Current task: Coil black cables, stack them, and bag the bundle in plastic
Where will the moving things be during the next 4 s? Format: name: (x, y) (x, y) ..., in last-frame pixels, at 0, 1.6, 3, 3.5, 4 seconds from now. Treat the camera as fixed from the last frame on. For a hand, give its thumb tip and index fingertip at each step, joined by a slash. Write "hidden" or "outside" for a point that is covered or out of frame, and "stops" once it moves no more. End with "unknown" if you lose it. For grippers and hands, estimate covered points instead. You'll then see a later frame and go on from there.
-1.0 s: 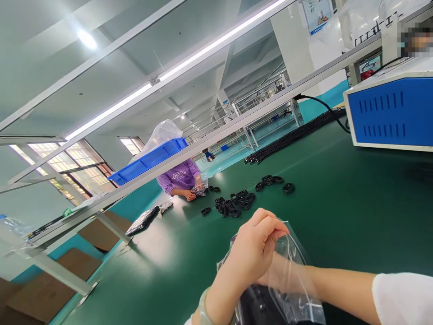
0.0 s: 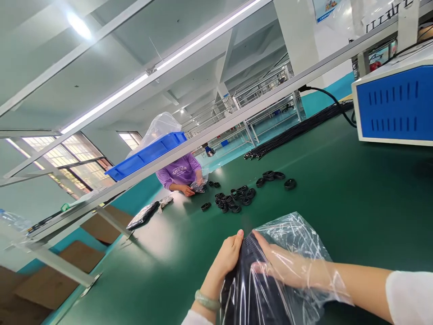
clear plastic bag: (281, 274) (287, 274) (275, 294) (282, 298) (281, 295)
stacked bundle of black cables: (249, 280) (242, 281) (231, 298) (237, 308) (239, 305)
left hand: (244, 232)/(245, 253) (249, 230)/(247, 241) (226, 296)/(204, 280) (235, 311)/(208, 288) (221, 299)/(214, 277)

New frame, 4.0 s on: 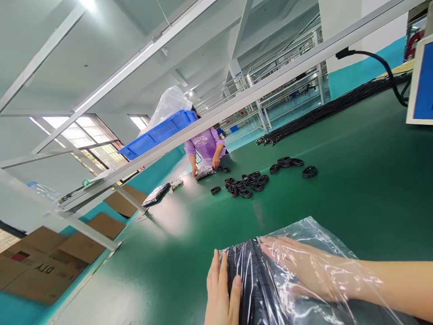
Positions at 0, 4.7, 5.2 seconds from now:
clear plastic bag: (294, 278) (239, 220) (239, 220)
coiled black cable: (310, 172) (310, 172) (280, 169)
right hand: (293, 296)/(263, 247) (299, 141)/(294, 147) (266, 165)/(263, 166)

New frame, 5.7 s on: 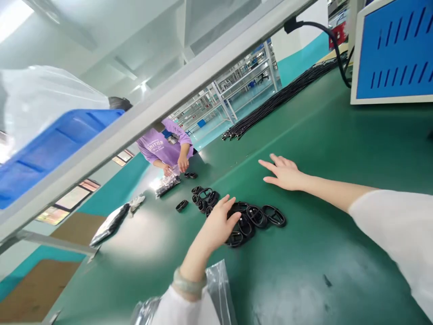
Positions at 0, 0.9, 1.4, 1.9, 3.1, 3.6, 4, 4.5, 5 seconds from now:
coiled black cable: hidden (272, 299) (274, 302) (276, 307) (272, 322) outside (270, 315) (266, 304) (273, 292)
left hand: (243, 216)/(238, 201) (288, 314)/(262, 262) outside/(276, 282) outside/(272, 282) outside/(263, 273) outside/(262, 274) outside/(262, 271) (257, 311)/(259, 269) (294, 293)/(265, 261)
right hand: (263, 180)/(259, 172) (286, 298)/(285, 300) (289, 307)/(292, 313) (299, 315)/(305, 308) (294, 319)/(295, 307) outside/(298, 319) (286, 304)/(298, 307) (288, 298)/(295, 312) (276, 281)/(274, 278)

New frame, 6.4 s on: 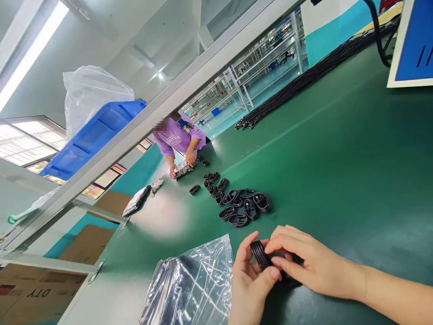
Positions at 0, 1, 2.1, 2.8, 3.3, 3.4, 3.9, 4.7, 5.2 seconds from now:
coiled black cable: (262, 256) (265, 278) (265, 266) (267, 261) (260, 260) (261, 260) (260, 261) (278, 271) (286, 279)
left hand: (276, 270)/(258, 235) (266, 292)/(262, 252) (279, 268)/(250, 233) (278, 274)/(263, 239) (277, 266)/(255, 239) (277, 266)/(257, 239) (274, 267)/(255, 240) (286, 290)/(279, 251) (266, 275)/(263, 247)
right hand: (276, 259)/(271, 260) (273, 270)/(288, 285) (268, 257)/(263, 248) (278, 264)/(276, 259) (275, 264)/(282, 271) (276, 271)/(283, 273) (272, 264)/(285, 271) (277, 219)/(277, 225) (263, 216)/(263, 216)

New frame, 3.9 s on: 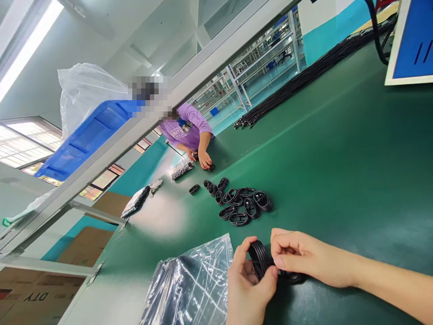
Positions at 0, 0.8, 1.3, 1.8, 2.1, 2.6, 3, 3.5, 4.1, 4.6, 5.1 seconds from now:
coiled black cable: (261, 260) (279, 270) (287, 277) stops
coiled black cable: (262, 200) (262, 200) (258, 206) (228, 280) (238, 302) outside outside (230, 289) (237, 258) (230, 263) (225, 264)
left hand: (276, 266)/(255, 239) (288, 288)/(280, 250) (267, 274)/(264, 245) (244, 292)/(229, 243) (260, 315)/(247, 263) outside/(244, 277) outside/(236, 282) (239, 306)/(225, 246) (232, 258)/(232, 233) (231, 267)/(227, 240) (218, 272)/(214, 244)
right hand: (273, 262)/(286, 269) (278, 217)/(278, 223) (264, 215)/(263, 215) (247, 290)/(250, 276) (246, 298)/(259, 310) outside (247, 304)/(249, 295) (237, 251)/(253, 256) (238, 249)/(237, 241) (238, 254)/(241, 260) (239, 241)/(239, 243)

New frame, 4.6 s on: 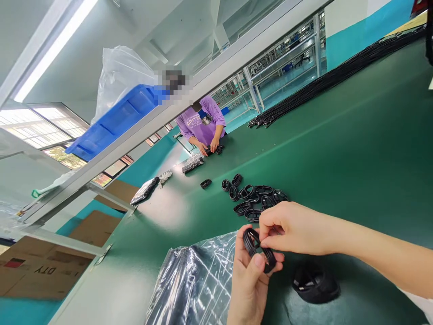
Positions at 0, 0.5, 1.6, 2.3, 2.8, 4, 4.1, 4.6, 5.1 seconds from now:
coiled black cable: (258, 250) (252, 251) (293, 256) stops
coiled black cable: (280, 197) (280, 197) (258, 225) (263, 251) (260, 258) (259, 251) (260, 252) (262, 250) (260, 255)
left hand: (261, 253)/(251, 228) (248, 257)/(239, 231) (254, 234)/(251, 218) (271, 262)/(261, 232) (256, 269)/(266, 248) (259, 264)/(259, 235) (260, 266)/(262, 239) (272, 266)/(264, 236) (260, 269)/(255, 234)
right hand: (267, 242)/(270, 248) (262, 232)/(263, 233) (275, 239)/(277, 237) (274, 250)/(283, 254) (274, 251)/(269, 248) (268, 256)/(265, 260) (268, 257)/(269, 265) (261, 256)/(273, 260) (261, 252)/(278, 252)

